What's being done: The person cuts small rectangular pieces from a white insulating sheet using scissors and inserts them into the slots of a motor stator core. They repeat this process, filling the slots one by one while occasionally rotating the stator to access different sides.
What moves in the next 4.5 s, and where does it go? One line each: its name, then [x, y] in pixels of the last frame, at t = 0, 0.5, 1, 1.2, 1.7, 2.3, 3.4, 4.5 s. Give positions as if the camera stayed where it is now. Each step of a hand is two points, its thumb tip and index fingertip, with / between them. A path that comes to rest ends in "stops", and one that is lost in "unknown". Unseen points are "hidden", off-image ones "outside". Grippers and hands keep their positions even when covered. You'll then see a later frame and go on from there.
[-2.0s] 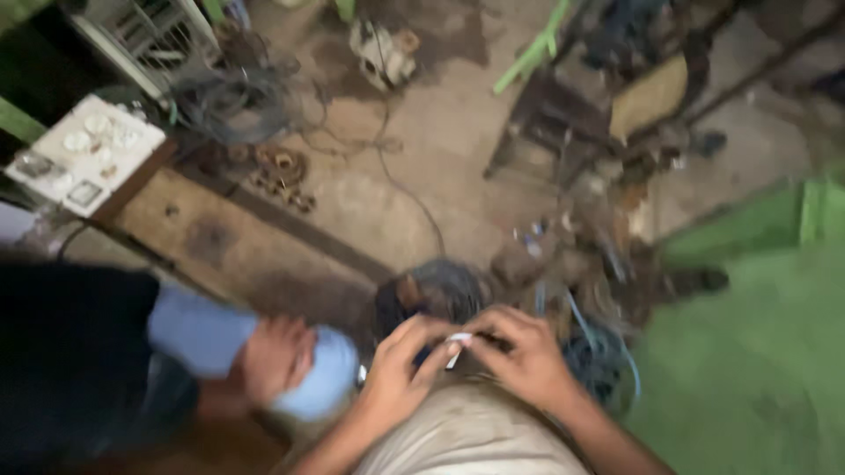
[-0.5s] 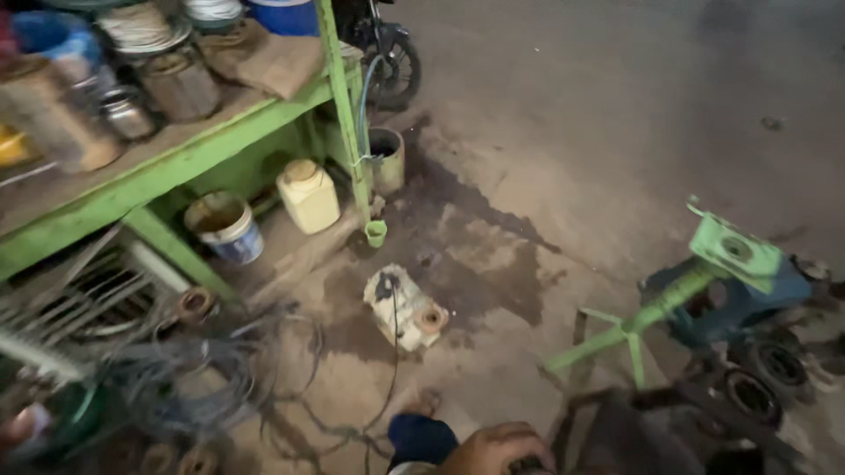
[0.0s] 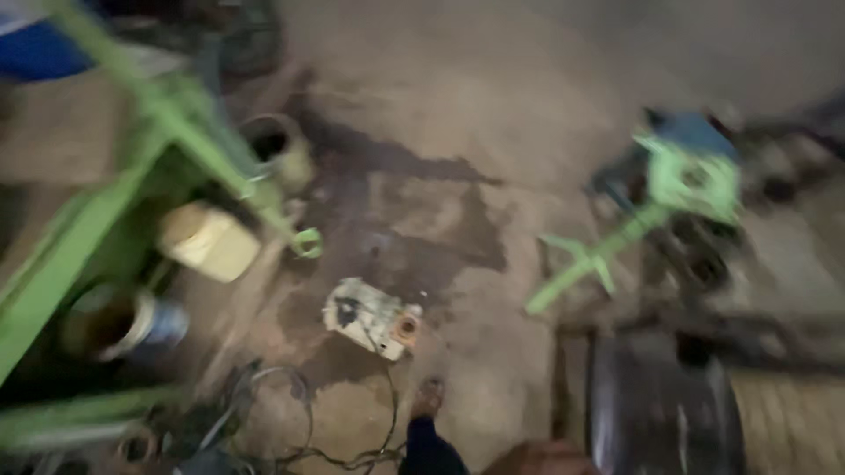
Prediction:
left hand: outside/[586, 471] outside outside outside unknown
right hand: [410, 430]/[410, 424] outside outside unknown

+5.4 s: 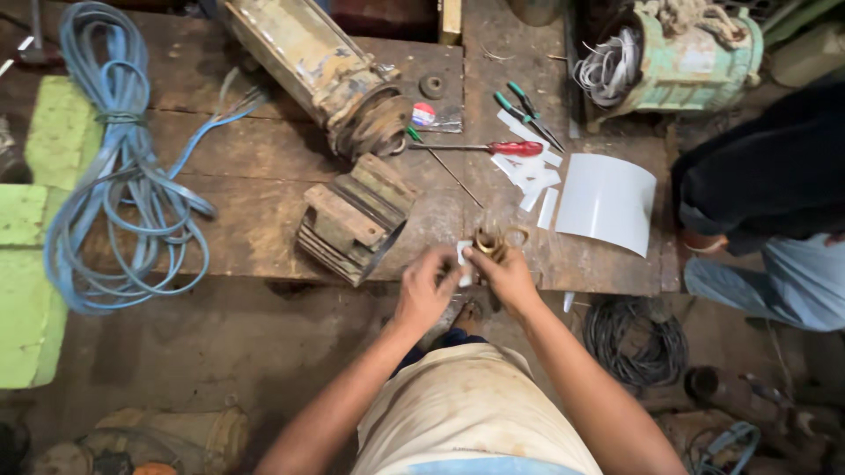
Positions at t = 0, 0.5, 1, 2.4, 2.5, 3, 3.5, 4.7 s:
small white insulating strip: [465, 261] [478, 252] [474, 268] [428, 232] [429, 232] [410, 233] [416, 287] [394, 254]
brass-handled scissors: [494, 249] [507, 239] [501, 250] [466, 229] [466, 235] [476, 212] [493, 224] [493, 224]
left hand: [465, 272]/[458, 258] [472, 230]/[470, 231] [464, 247]/[461, 244] [442, 267]/[448, 238] [441, 268]/[447, 240] [445, 249]/[454, 234] [406, 283]/[402, 277] [291, 314]/[291, 302]
right hand: [466, 252]/[466, 248] [481, 237]/[482, 232] [473, 251]/[473, 247] [458, 231]/[468, 222] [458, 236]/[466, 226] [475, 217]/[485, 196] [422, 300]/[420, 278] [393, 261]/[403, 244]

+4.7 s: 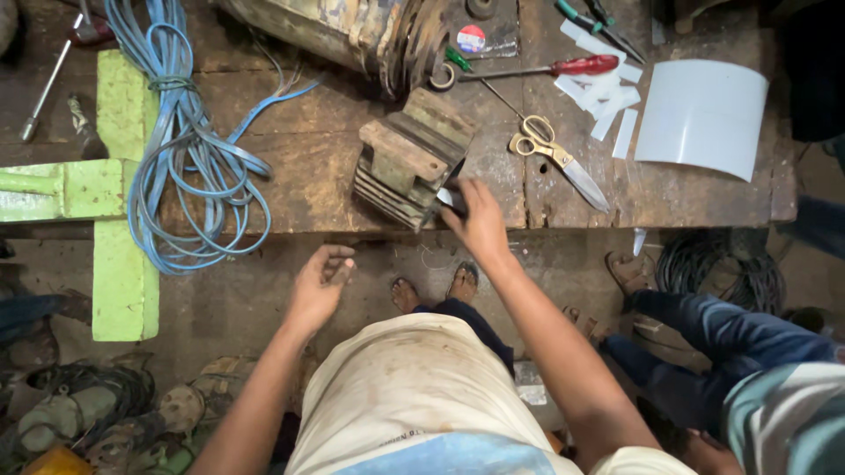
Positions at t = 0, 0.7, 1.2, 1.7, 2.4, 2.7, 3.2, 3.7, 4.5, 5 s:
small white insulating strip: hidden hidden hidden hidden [609, 160] [600, 191] [507, 269] [406, 252] [430, 267] [451, 252]
left hand: [350, 266]/[348, 255] [348, 182]/[334, 172] [357, 150]/[365, 150] [360, 159]/[362, 161] [339, 229]/[332, 216] [371, 260]/[360, 247] [446, 264]/[445, 242] [394, 251]/[392, 238] [417, 258]/[417, 243] [441, 255]/[435, 225]
right hand: [447, 205]/[457, 187] [438, 202]/[447, 191] [440, 198]/[446, 189] [438, 215]/[434, 199] [609, 203]/[601, 179] [594, 241]/[598, 218] [521, 268]/[533, 247] [426, 287]/[433, 264] [446, 279]/[450, 262] [474, 270]/[487, 255]

